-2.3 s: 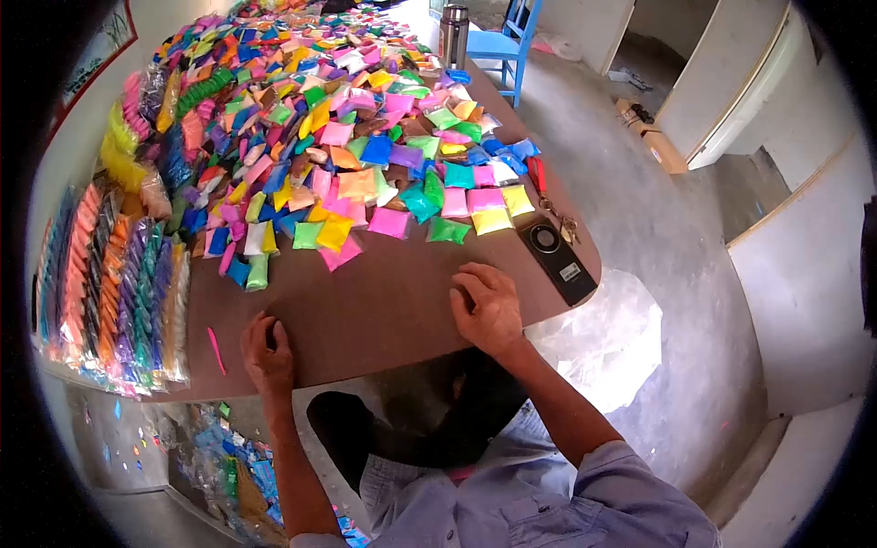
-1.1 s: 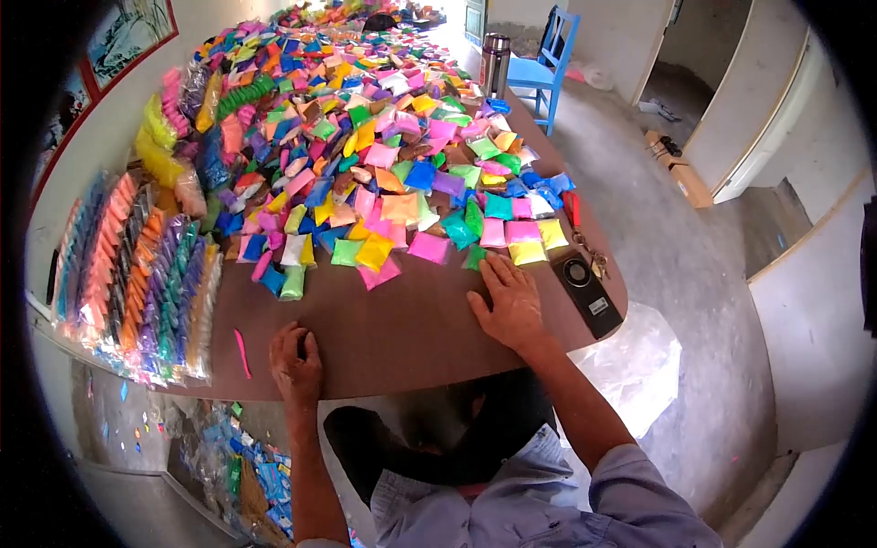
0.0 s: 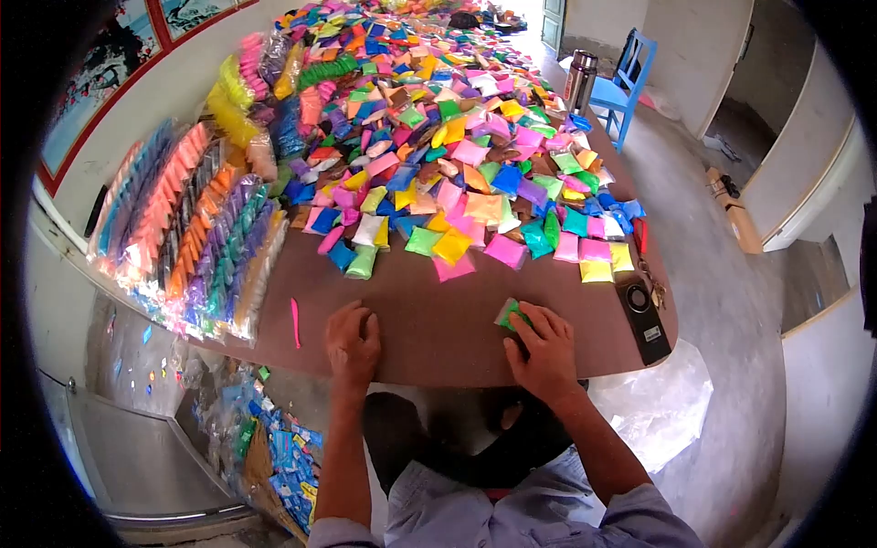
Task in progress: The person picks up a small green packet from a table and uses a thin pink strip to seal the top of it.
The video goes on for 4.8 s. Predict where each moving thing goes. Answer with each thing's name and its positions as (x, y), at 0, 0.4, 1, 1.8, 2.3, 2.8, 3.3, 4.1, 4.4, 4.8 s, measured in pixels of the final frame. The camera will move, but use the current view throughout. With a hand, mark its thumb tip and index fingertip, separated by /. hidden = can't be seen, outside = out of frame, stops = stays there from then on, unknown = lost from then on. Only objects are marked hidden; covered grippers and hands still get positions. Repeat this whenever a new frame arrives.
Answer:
small green packet: (513, 316) (514, 317) (515, 322) (517, 330) (506, 335) (518, 327) (525, 330) (516, 347) stops
left hand: (370, 319)/(365, 311) (372, 319)/(366, 312) (370, 318)/(366, 311) (512, 339)/(506, 322) (508, 343)/(504, 333) (515, 344)/(512, 327) (523, 351)/(515, 343) (516, 343)/(510, 336) (512, 336)/(511, 333) (511, 336)/(512, 330)
right hand: (512, 342)/(515, 317) (523, 338)/(529, 317) (528, 329)/(538, 312) (526, 344)/(531, 318) (523, 340)/(524, 325) (528, 335)/(530, 324) (534, 332)/(530, 322) (531, 333)/(528, 328) (530, 333)/(528, 328) (524, 341)/(526, 330)

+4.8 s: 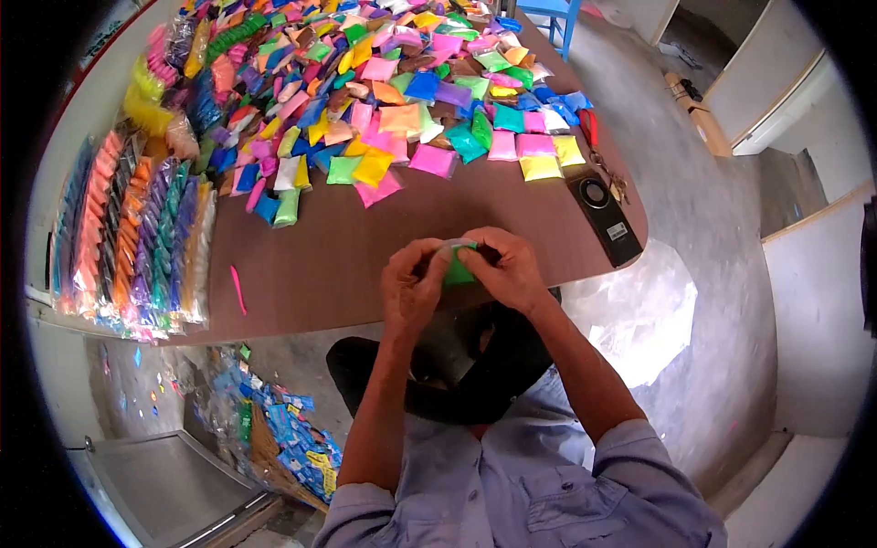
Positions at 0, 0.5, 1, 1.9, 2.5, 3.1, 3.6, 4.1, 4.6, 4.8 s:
small green packet: (459, 264) (456, 258) (454, 249) (452, 238) (444, 257) (455, 267) (455, 275) (451, 277) (452, 270) (452, 269)
left hand: (446, 251)/(447, 245) (448, 256)/(445, 250) (452, 263)/(449, 252) (447, 261)/(443, 248) (432, 265)/(431, 258) (445, 256)/(443, 254) (449, 263)/(447, 259) (437, 257)/(440, 257) stops
right hand: (463, 255)/(463, 242) (469, 247)/(465, 240) (470, 245)/(467, 233) (474, 247)/(475, 225) (469, 257)/(468, 241) (464, 263)/(469, 249) (464, 255)/(465, 247) (461, 260)/(458, 256) (464, 256)/(463, 243) (475, 261)/(479, 244)

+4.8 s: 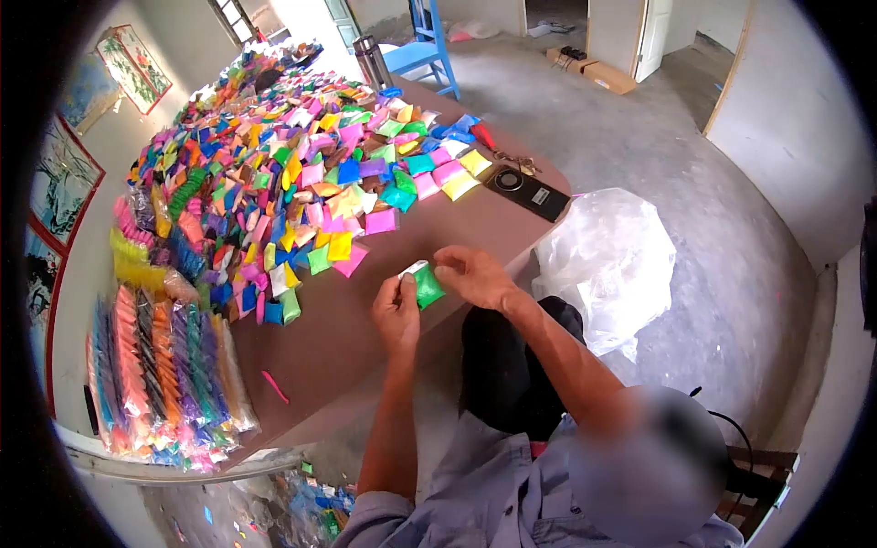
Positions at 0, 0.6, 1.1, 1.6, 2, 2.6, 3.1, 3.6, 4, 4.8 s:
small green packet: (425, 285) (425, 285) (424, 284) (426, 284) (419, 260) (422, 262) (424, 254) (425, 247) (427, 243) (431, 234)
left hand: (408, 276)/(411, 278) (409, 276)/(409, 280) (409, 276)/(410, 280) (410, 278)/(410, 279) (402, 247)/(404, 248) (415, 242)/(416, 247) (414, 241)/(418, 244) (423, 244)/(422, 249) (425, 246)/(424, 247) (427, 251)/(428, 246)
right hand: (437, 270)/(437, 259) (494, 292)/(485, 296) (500, 330)/(493, 314) (491, 313)/(483, 313) (433, 244)/(431, 240) (424, 245)/(425, 247) (429, 237)/(429, 239) stops

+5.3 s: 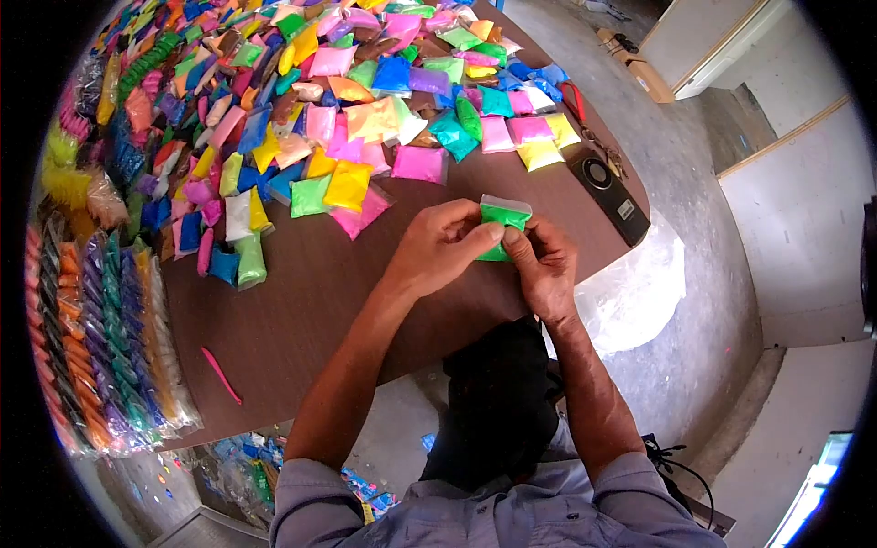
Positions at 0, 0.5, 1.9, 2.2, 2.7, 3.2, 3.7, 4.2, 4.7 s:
small green packet: (502, 227) (496, 249) (493, 253) (496, 249) (494, 246) (498, 243) (504, 231) (502, 217) (499, 207)

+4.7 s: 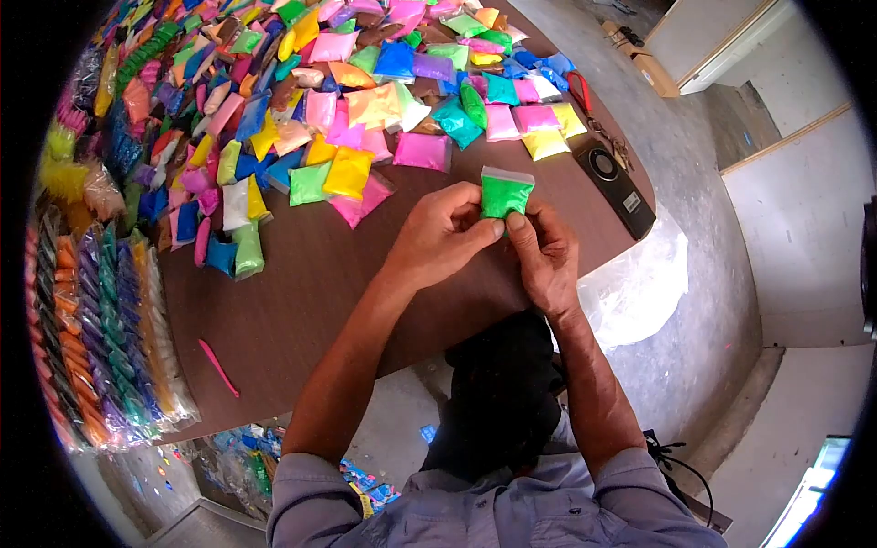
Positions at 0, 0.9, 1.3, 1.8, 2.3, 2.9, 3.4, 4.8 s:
small green packet: (504, 196) (510, 223) (507, 234) (499, 240) (493, 241) (493, 244) (483, 295) (482, 383)
left hand: (499, 225)/(499, 208) (500, 230)/(498, 224) (505, 223)/(501, 220) (500, 216)/(498, 219) (496, 213)/(494, 215) (483, 214)/(478, 217) (458, 273)/(454, 268) (446, 362)/(446, 358)
right hand: (510, 218)/(503, 206) (519, 220)/(510, 209) (516, 221)/(512, 211) (518, 219)/(514, 216) (513, 222)/(509, 218) (507, 221)/(505, 218) (504, 268)/(498, 264) (514, 360)/(502, 354)

